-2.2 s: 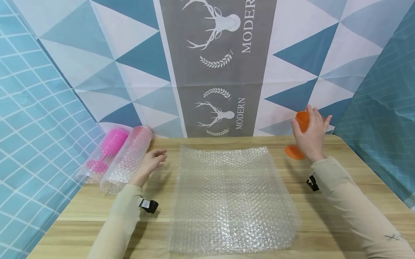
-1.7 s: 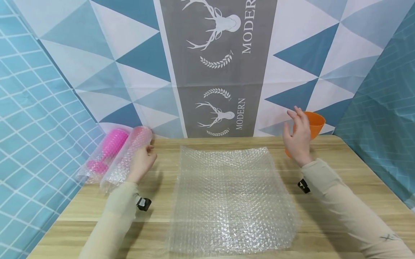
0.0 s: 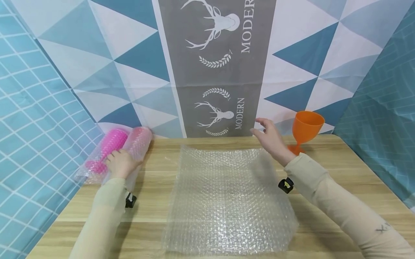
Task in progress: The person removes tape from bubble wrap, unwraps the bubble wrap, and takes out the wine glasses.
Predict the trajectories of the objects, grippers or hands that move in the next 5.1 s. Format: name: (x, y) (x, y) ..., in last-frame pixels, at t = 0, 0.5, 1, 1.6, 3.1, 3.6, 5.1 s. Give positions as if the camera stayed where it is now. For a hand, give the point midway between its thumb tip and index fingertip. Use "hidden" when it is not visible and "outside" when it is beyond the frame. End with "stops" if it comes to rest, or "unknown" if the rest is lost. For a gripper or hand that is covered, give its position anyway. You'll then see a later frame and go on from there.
red plastic wine glass: (136, 146) (136, 147) (141, 143) (144, 129) (181, 120) (193, 120) (220, 139)
bubble wrap sheet for the red glass: (128, 158) (129, 159) (138, 157) (142, 145) (177, 137) (188, 137) (213, 157)
left hand: (124, 158) (124, 157) (129, 151) (132, 140) (166, 133) (176, 133) (204, 151)
right hand: (251, 124) (237, 132) (232, 140) (232, 143) (227, 146) (226, 147) (230, 140)

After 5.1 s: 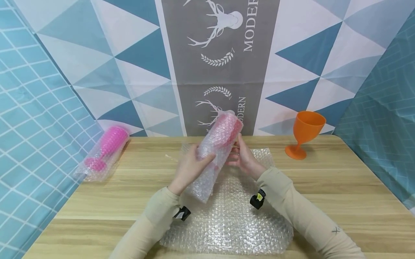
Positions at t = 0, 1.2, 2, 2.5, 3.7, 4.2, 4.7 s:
red plastic wine glass: (222, 138) (229, 146) (232, 159) (234, 166) (235, 171) stops
bubble wrap sheet for the red glass: (214, 156) (224, 168) (232, 180) (236, 189) (236, 193) stops
left hand: (205, 150) (219, 162) (223, 160) (224, 162) (224, 168) stops
right hand: (231, 139) (233, 138) (232, 151) (236, 157) (237, 164) (235, 153) (236, 150)

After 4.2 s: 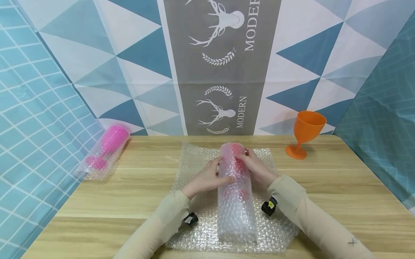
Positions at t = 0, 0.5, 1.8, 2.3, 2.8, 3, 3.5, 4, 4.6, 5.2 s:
left hand: (225, 168) (226, 167) (232, 142) (231, 145) (230, 144) (231, 144) (228, 144) stops

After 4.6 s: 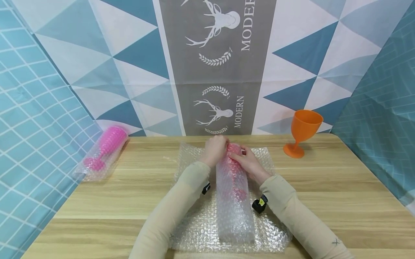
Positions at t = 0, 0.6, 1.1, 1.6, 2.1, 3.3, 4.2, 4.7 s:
left hand: (224, 144) (223, 143) (222, 143) (222, 142) (220, 141) (219, 143) (216, 145) (212, 146)

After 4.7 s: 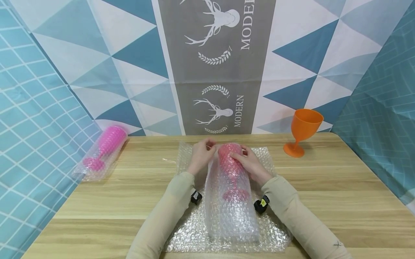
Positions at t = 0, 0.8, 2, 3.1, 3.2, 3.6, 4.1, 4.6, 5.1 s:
left hand: (211, 146) (208, 146) (206, 150) (203, 149) (203, 149) (202, 150) (200, 150) stops
right hand: (233, 151) (233, 150) (228, 150) (221, 157) (220, 158) (220, 158) (223, 158) (224, 158) (227, 158)

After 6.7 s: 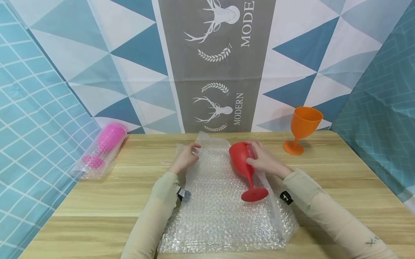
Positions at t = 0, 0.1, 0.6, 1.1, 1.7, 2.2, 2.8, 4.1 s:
red plastic wine glass: (246, 169) (246, 169) (248, 169) (251, 169) (251, 168) (253, 168) (252, 167) (257, 166)
bubble wrap sheet for the red glass: (225, 194) (226, 194) (228, 194) (231, 194) stops
right hand: (243, 151) (244, 151) (248, 151) (252, 152) (256, 152) (260, 152) stops

